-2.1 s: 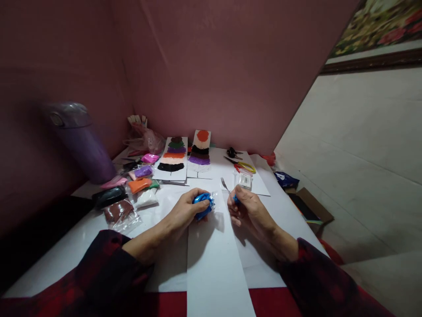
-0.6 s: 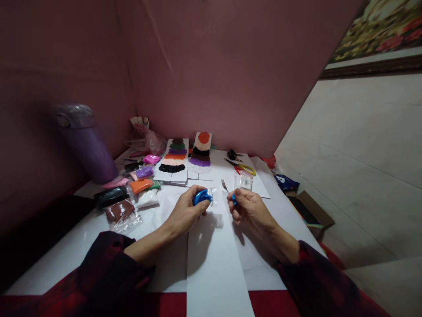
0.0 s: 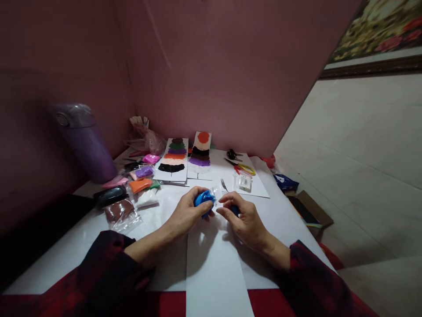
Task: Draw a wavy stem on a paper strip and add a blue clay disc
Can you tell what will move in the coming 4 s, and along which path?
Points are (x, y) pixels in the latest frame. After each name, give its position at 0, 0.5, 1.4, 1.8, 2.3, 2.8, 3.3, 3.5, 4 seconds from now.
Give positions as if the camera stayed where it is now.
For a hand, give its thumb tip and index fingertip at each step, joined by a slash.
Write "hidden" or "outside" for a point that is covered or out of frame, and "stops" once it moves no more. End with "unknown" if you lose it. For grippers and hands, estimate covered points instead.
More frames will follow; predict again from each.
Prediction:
bag of blue clay: (206, 202) (208, 204) (209, 211) (214, 214) (214, 221) (211, 222) (145, 171) (141, 172) (128, 176)
small piece of blue clay: (235, 210) (237, 212) (242, 210) (243, 207) (241, 209) (239, 209) (234, 210) (230, 211) hidden
left hand: (217, 200)/(212, 195) (218, 201)/(214, 195) (217, 198)/(213, 199) (220, 203)/(216, 199) (216, 204)/(213, 205) (217, 206)/(214, 209) (138, 156)/(138, 155) (151, 155)/(154, 151) (224, 215)/(230, 215)
right hand: (219, 207)/(220, 206) (220, 206)/(220, 210) (224, 200)/(223, 195) (224, 200)/(227, 206) (223, 203)/(226, 209) (220, 203)/(222, 207) (233, 190)/(228, 204) (230, 192)/(225, 203) (236, 198)/(211, 203)

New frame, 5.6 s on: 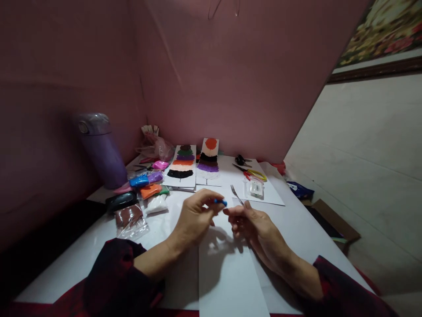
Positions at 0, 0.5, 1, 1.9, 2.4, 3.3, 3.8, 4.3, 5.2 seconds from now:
small piece of blue clay: (223, 203) (221, 200) (222, 202) hidden hidden hidden (204, 207) hidden hidden
paper strip with brown, green, purple, orange, peach and black clay: (182, 166) (182, 166) (182, 166) (182, 166) (179, 163) (183, 164) (206, 152) (204, 176) (205, 180)
left hand: (226, 205)/(224, 202) (224, 202)/(223, 204) (227, 202)/(225, 203) (214, 202)/(215, 205) (212, 201)/(213, 206) (213, 203)/(213, 206) (205, 202)/(208, 200) (192, 170)/(194, 163) (188, 169)/(188, 169)
right hand: (245, 200)/(227, 214) (242, 207)/(226, 215) (241, 208)/(225, 207) (217, 186)/(218, 186) (186, 172)/(190, 173) (192, 167)/(194, 168) (217, 158)/(218, 147) (227, 194)/(223, 178) (223, 194)/(224, 192)

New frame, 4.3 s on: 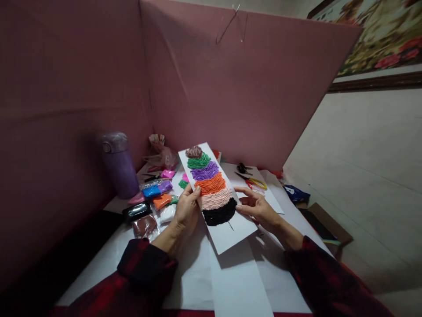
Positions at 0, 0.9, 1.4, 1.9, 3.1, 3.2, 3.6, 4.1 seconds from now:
paper strip with brown, green, purple, orange, peach and black clay: (212, 188) (213, 192) (213, 191) (215, 194) (235, 190) (236, 189) (237, 189) (241, 188)
left hand: (204, 184)/(204, 178) (199, 183)/(199, 182) (200, 183)/(201, 184) (206, 187)/(204, 187) (223, 204)/(223, 194) (223, 205)/(225, 198) (223, 205)/(226, 208) (212, 207)/(216, 201)
right hand: (235, 207)/(230, 190) (232, 207)/(231, 203) (233, 204)/(233, 207) (233, 202)/(240, 209) (245, 190)/(245, 188) (246, 189)/(247, 186) stops

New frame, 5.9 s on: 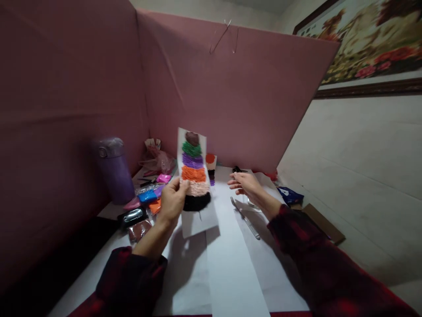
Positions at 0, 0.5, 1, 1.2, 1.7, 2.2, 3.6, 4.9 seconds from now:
paper strip with brown, green, purple, orange, peach and black clay: (194, 177) (155, 165) (152, 165) (150, 165) (150, 165) (151, 166) (188, 180) (192, 182)
paper strip with orange disc and peach, black, purple and white clay: (211, 171) (213, 172) (214, 173) (217, 177) (217, 174) stops
paper strip with brown, orange, black, white, pink and green clay: (186, 179) (186, 179) (186, 179) (186, 179) (189, 179) hidden (248, 172) (238, 173)
left hand: (193, 180)/(194, 181) (153, 168)/(154, 166) (151, 168)/(151, 166) (149, 168)/(148, 165) (149, 169)/(147, 168) (150, 170)/(149, 168) (187, 181)/(184, 175) (193, 212)/(194, 199)

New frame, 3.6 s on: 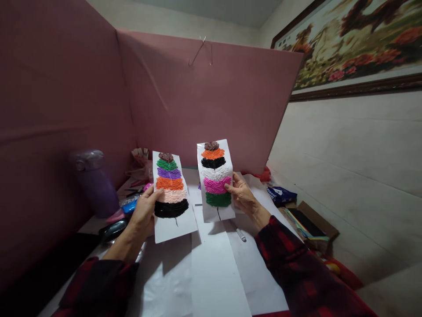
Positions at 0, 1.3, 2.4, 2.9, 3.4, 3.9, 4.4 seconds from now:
paper strip with orange disc and peach, black, purple and white clay: (198, 179) (198, 179) (204, 181) (206, 182) (205, 183) (186, 164) (180, 185)
paper strip with brown, orange, black, white, pink and green clay: (216, 177) (214, 178) (168, 186) stops
left hand: (169, 189)/(167, 183) (179, 220)/(180, 206) (159, 204)/(166, 196) (175, 209)/(173, 209) (170, 208)/(174, 210) stops
right hand: (224, 184)/(224, 171) (224, 182)/(224, 171) (195, 176)/(198, 174) (213, 184)/(215, 184) (215, 178)/(216, 176) (201, 161)/(205, 153) (194, 176)/(195, 174)

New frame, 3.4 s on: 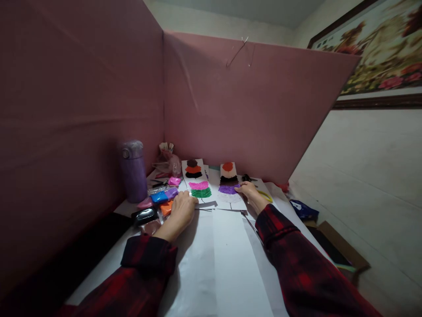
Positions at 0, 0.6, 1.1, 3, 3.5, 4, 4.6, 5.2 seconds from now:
paper strip with orange disc and peach, black, purple and white clay: (229, 184) (221, 163) (207, 183) (218, 183) stops
paper strip with brown, orange, black, white, pink and green clay: (197, 180) (197, 180) (197, 180) (195, 181) (198, 178) (219, 150) (232, 143) (220, 150)
left hand: (194, 203)/(196, 205) (191, 204)/(197, 206) (192, 204)/(196, 207) (189, 199)/(193, 200) (188, 188)/(191, 188) (190, 194)/(190, 192) (192, 204)/(195, 207) (192, 204)/(194, 207)
right hand: (237, 180)/(237, 179) (229, 161)/(233, 154) (216, 175)/(217, 174) (227, 180)/(229, 178) (208, 179)/(210, 180) (234, 160)/(237, 153) (248, 152)/(251, 144) (234, 155)/(237, 147)

